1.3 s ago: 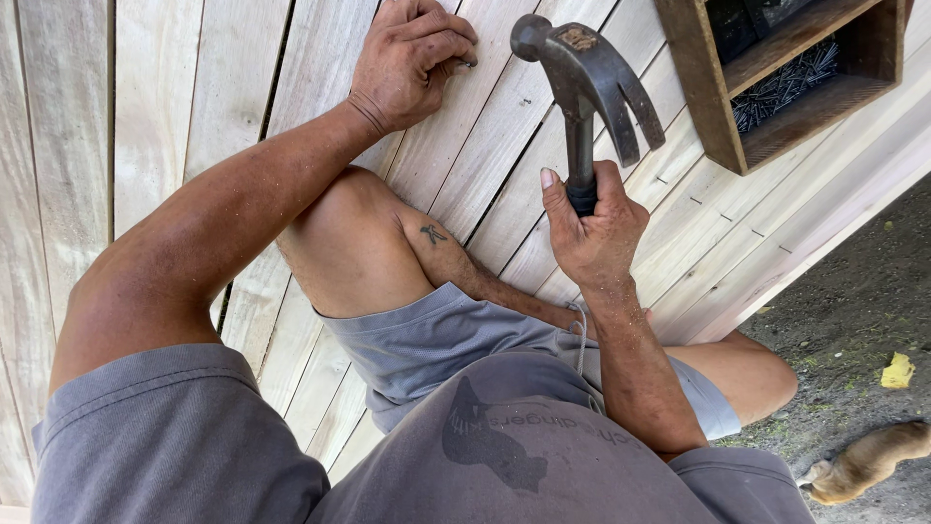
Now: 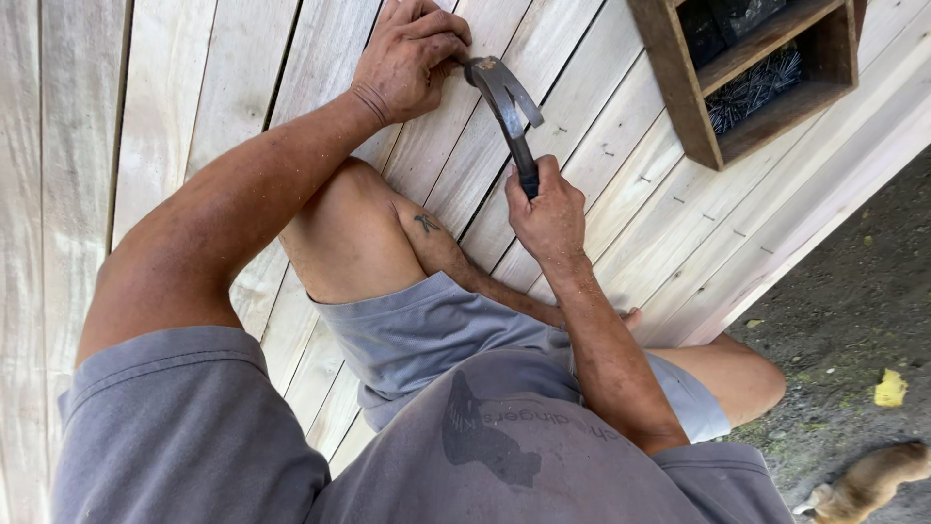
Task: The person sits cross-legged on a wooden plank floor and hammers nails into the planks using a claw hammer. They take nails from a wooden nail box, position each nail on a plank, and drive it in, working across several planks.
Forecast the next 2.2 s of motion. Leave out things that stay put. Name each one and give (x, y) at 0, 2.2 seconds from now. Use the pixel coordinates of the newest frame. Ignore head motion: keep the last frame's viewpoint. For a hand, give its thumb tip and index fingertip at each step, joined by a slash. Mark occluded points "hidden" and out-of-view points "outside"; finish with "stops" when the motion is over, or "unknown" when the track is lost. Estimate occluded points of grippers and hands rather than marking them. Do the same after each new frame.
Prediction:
left hand: (448, 68)/(454, 63) outside

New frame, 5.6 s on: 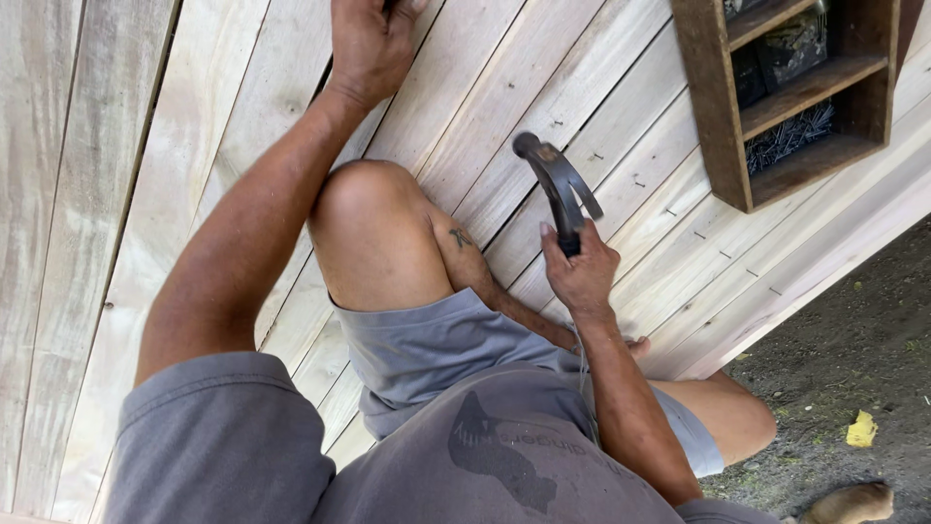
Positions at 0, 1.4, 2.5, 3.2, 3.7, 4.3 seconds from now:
steel claw hammer with black grip: (560, 201) (552, 137) (554, 175) (596, 254) (578, 251) (583, 249)
small steel nail: hidden (464, 53) (463, 51) (447, 37) stops
left hand: outside (454, 62)/(464, 57) (453, 65)/(455, 52) (721, 146)/(725, 136) (722, 99)/(736, 87) (731, 99)/(737, 89)
right hand: (546, 224)/(567, 234) (526, 175)/(546, 184) (544, 203)/(562, 216) (583, 284)/(597, 296) (574, 283)/(585, 289) (577, 282)/(590, 286)

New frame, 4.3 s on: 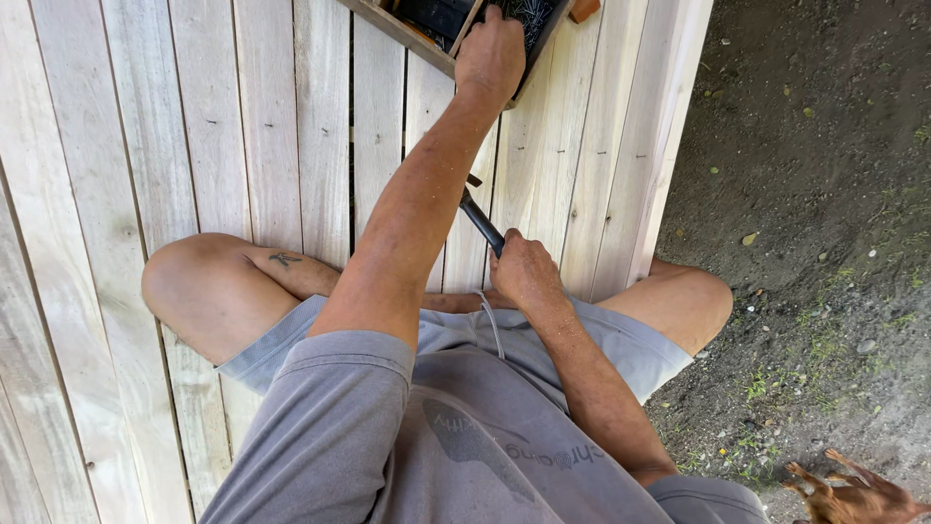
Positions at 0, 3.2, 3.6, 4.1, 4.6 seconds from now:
steel claw hammer with black grip: (482, 221) (362, 140) (306, 172) (320, 110) hidden
small bunch of steel nails: hidden hidden (184, 121) (143, 162) hidden
right hand: (492, 251)/(511, 249) (354, 183)/(394, 192) (316, 218)/(361, 218) (350, 162)/(399, 135) (392, 278)/(357, 178)

